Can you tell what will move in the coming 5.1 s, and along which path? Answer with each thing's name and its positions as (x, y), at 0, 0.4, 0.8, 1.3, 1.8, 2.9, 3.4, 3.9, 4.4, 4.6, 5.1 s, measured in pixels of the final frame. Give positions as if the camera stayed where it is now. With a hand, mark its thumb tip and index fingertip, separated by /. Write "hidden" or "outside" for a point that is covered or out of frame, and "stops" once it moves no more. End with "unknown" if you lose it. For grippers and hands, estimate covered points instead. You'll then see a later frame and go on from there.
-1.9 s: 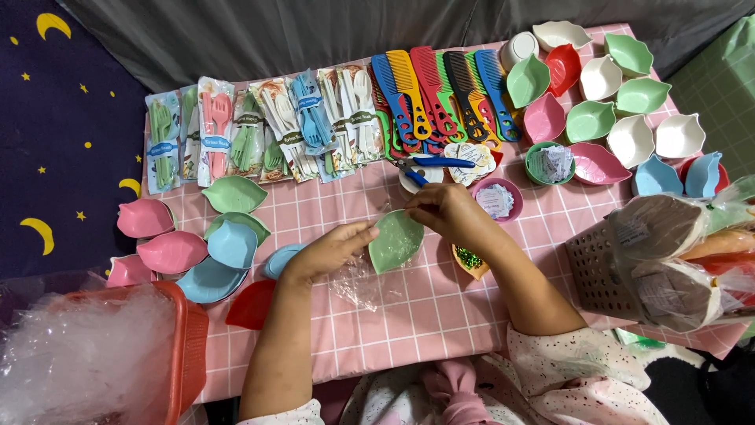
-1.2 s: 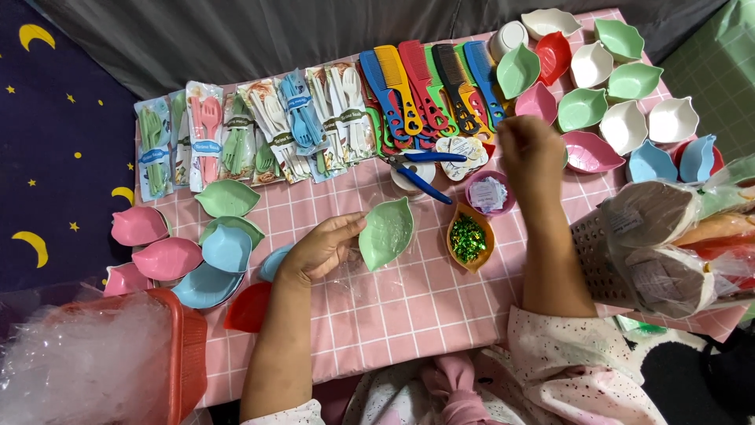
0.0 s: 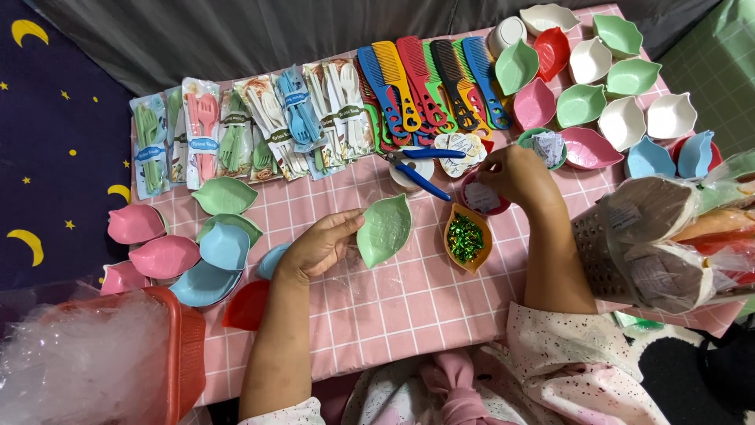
green leaf-shaped dish: (383, 230) (385, 231) (394, 238) (398, 243) (400, 243) (382, 235) (377, 233) (372, 231) (382, 267) (380, 265) (384, 273)
clear plastic bag: (373, 248) (375, 249) (384, 254) (387, 259) (387, 258) (381, 232) (378, 227) (374, 225) (381, 258) (379, 256) (384, 263)
small white printed card: (483, 192) (497, 167) (462, 155) (413, 217) (403, 233) (380, 229) (379, 230) (372, 228) (380, 262) (378, 261) (383, 269)
left hand: (358, 217)/(373, 214) (361, 219)/(376, 215) (370, 222)/(385, 218) (374, 227)/(389, 221) (380, 228)/(392, 223) (366, 204)/(373, 197) (359, 198)/(370, 190) (354, 200)/(366, 196) (385, 226)/(396, 232) (384, 228)/(395, 227) (390, 228)/(394, 217)
right hand: (477, 176)/(481, 172) (503, 154)/(499, 153) (472, 163)/(470, 145) (418, 209)/(413, 205) (405, 213)/(398, 206) (396, 200)/(403, 161) (393, 200)/(393, 192) (409, 195)/(406, 190) (402, 220)/(394, 212) (403, 215)/(393, 212) (394, 222)/(385, 226)

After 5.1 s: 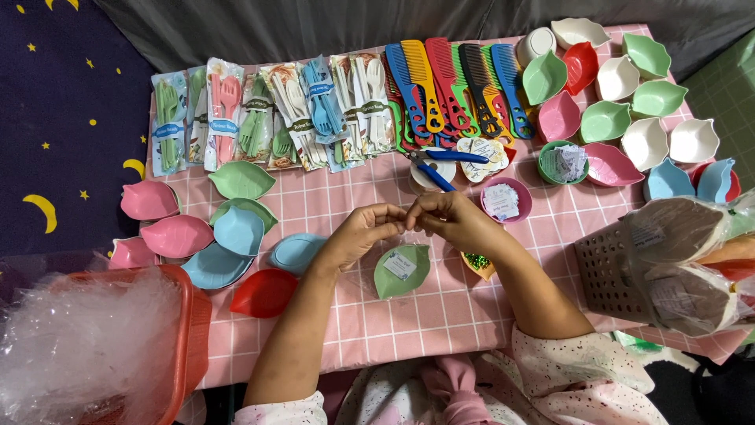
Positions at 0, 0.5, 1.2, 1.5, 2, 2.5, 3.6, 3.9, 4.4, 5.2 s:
green leaf-shaped dish: (401, 270) (401, 266) (401, 274) (400, 266) (411, 253) (412, 255) (416, 263) (417, 262) (411, 252) (411, 251)
clear plastic bag: (401, 260) (400, 256) (401, 264) (401, 258) (411, 246) (413, 247) (416, 254) (417, 254) (412, 245) (413, 245)
small white printed card: (400, 266) (401, 260) (398, 267) (400, 261) (410, 251) (412, 251) (413, 260) (416, 258) (408, 251) (413, 251)
left hand: (410, 225)/(415, 215) (403, 222)/(408, 222) (413, 232)/(415, 222) (419, 238)/(410, 219) (411, 219)/(413, 215) (407, 216)/(408, 212) (411, 222)/(415, 216) (415, 220)/(415, 218) (407, 208)/(407, 209) (412, 220)/(410, 207)
right hand: (415, 220)/(406, 223) (412, 233)/(411, 229) (418, 231)/(411, 226) (417, 224)/(416, 222) (423, 223)/(419, 210) (418, 221)/(413, 218) (421, 218)/(410, 199) (423, 217)/(414, 203) (414, 220)/(410, 217) (420, 216)/(411, 208)

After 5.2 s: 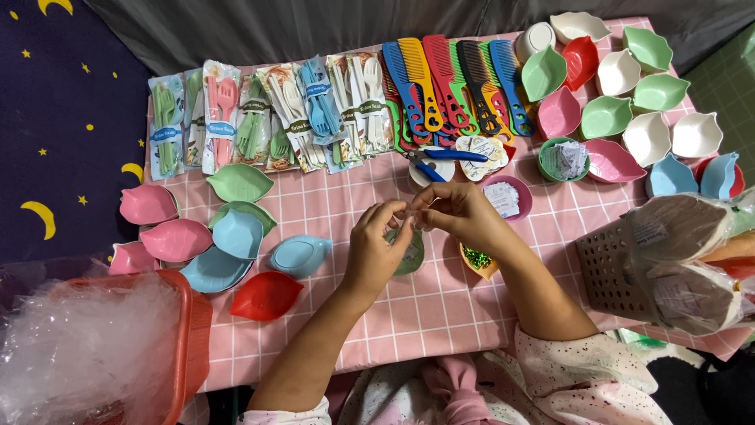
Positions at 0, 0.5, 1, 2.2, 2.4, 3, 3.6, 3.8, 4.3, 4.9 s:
green leaf-shaped dish: (408, 251) (405, 250) (406, 253) (403, 247) (403, 251) (407, 236) (407, 218) (418, 219) (413, 197) (419, 191)
clear plastic bag: (409, 246) (407, 244) (409, 247) (404, 241) (405, 245) (408, 234) (409, 215) (419, 215) (414, 194) (419, 184)
small white printed card: (409, 251) hidden hidden hidden hidden hidden hidden (414, 233) hidden hidden
left hand: (409, 220)/(406, 208) (407, 214)/(407, 208) (407, 213)/(408, 209) (416, 225)/(409, 211) (417, 224)/(411, 214) (396, 211)/(396, 208) (406, 188)/(403, 189) (415, 184)/(414, 177) (405, 158)/(406, 154) (405, 153)/(409, 140)
right hand: (416, 217)/(407, 208) (414, 220)/(411, 208) (419, 222)/(417, 198) (422, 216)/(423, 179) (419, 216)/(417, 178) (405, 215)/(413, 187) (418, 193)/(415, 191) (423, 181)/(418, 181) (411, 160)/(407, 154) (424, 142)/(414, 136)

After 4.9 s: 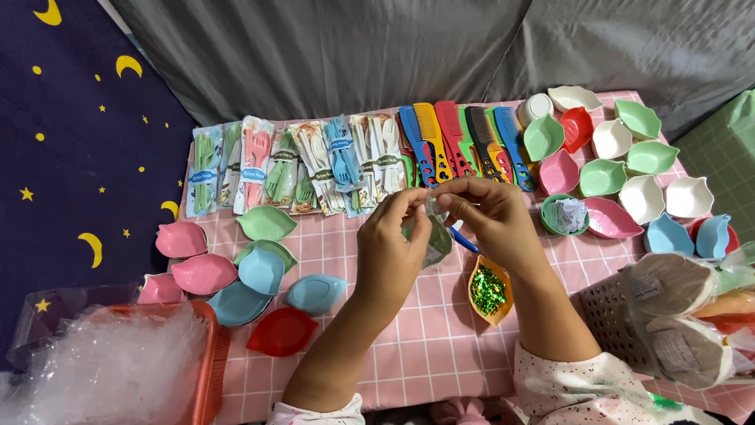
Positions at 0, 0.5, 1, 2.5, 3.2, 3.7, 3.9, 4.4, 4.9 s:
green leaf-shaped dish: (433, 240) (438, 237) (432, 238) (427, 235) (406, 224) (416, 234) (421, 233) (404, 229) (409, 231)
clear plastic bag: (433, 234) (436, 236) (431, 241) (427, 233) (406, 225) (417, 235) (422, 235) (404, 230) (409, 232)
small white printed card: hidden hidden hidden (432, 255) (406, 236) (424, 251) (429, 249) (421, 246) (412, 242)
left hand: (421, 206)/(425, 196) (426, 209)/(423, 205) (422, 202)/(421, 206) (416, 188)/(429, 198) (406, 191)/(423, 200) (406, 190)/(424, 200) (410, 194)/(429, 202) (414, 200)/(428, 203) (415, 200)/(431, 204)
right hand: (438, 198)/(430, 192) (433, 209)/(432, 192) (429, 207)/(427, 203) (453, 188)/(458, 189) (499, 270)/(499, 264) (484, 279)/(485, 275) (487, 296)/(493, 287) (491, 288)/(491, 284) (494, 288)/(495, 284)

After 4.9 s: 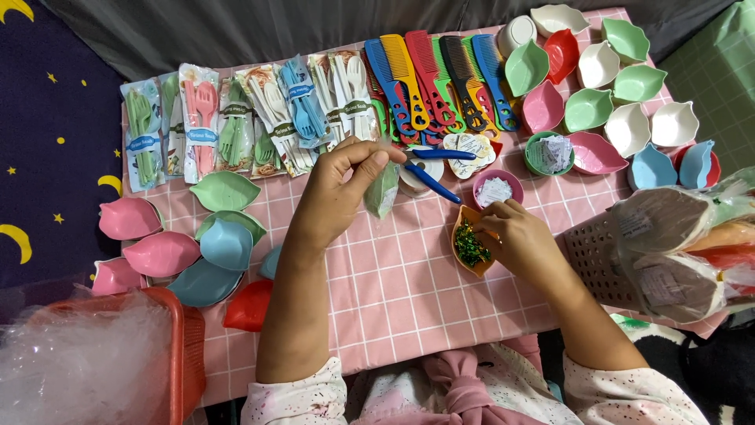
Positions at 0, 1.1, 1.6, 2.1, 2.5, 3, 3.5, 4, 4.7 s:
green leaf-shaped dish: (383, 189) (413, 193) (413, 190) (420, 185) (420, 181) (416, 179) (408, 181) (407, 173) (403, 168)
clear plastic bag: (383, 190) (413, 192) (413, 190) (420, 184) (420, 179) (416, 178) (408, 178) (407, 171) (404, 167)
small white printed card: (388, 201) (427, 203) (426, 200) (436, 194) (435, 190) (429, 189) hidden hidden hidden
shiny green twist tie: (474, 230) (400, 157) (408, 150) (412, 148) (412, 151) (411, 148) (405, 146) (405, 144) (422, 152)
left hand: (387, 152)/(406, 155) (394, 147)/(403, 150) (405, 154)/(409, 142) (403, 155)/(406, 135) (405, 157)/(410, 142) (395, 150)/(406, 137) (392, 142)/(388, 142) (411, 151)/(409, 133) (426, 156)/(431, 148)
right hand: (478, 237)/(479, 232) (410, 170)/(400, 136) (422, 157)/(409, 135) (424, 151)/(439, 99) (419, 157)/(434, 98) (418, 151)/(434, 108) (415, 150)/(443, 120) (418, 141)/(444, 123) (425, 145)/(422, 140)

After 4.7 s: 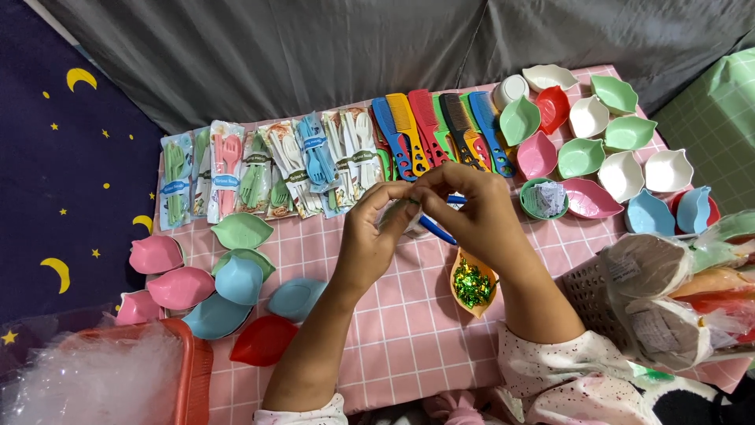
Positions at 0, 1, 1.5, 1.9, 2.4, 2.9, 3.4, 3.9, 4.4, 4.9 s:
green leaf-shaped dish: (395, 214) (395, 214) (380, 224) (412, 218) (402, 217) (402, 220) (408, 231) (388, 231) (381, 210) (385, 210)
clear plastic bag: (396, 213) (396, 213) (380, 222) (409, 215) (400, 215) (401, 218) (406, 229) (388, 231) (383, 206) (387, 209)
shiny green twist tie: (412, 199) (409, 193) (397, 192) (387, 191) (387, 194) (387, 196) (388, 199) (394, 203) hidden hidden
left hand: (416, 203)/(421, 196) (417, 202)/(406, 191) (398, 207)/(400, 191) (377, 193)/(386, 182) (377, 193)/(380, 185) (380, 195)/(385, 190) (379, 193)/(388, 187) (389, 196)/(380, 179) (398, 205)/(394, 187) (407, 204)/(402, 188)
right hand: (414, 193)/(411, 189) (422, 185)/(414, 184) (398, 200)/(392, 200) (394, 200)/(388, 191) (378, 202)/(389, 199) (388, 197)/(393, 200) (390, 206)/(392, 200) (397, 211)/(394, 204) (399, 194)/(400, 193) (402, 192)/(393, 177)

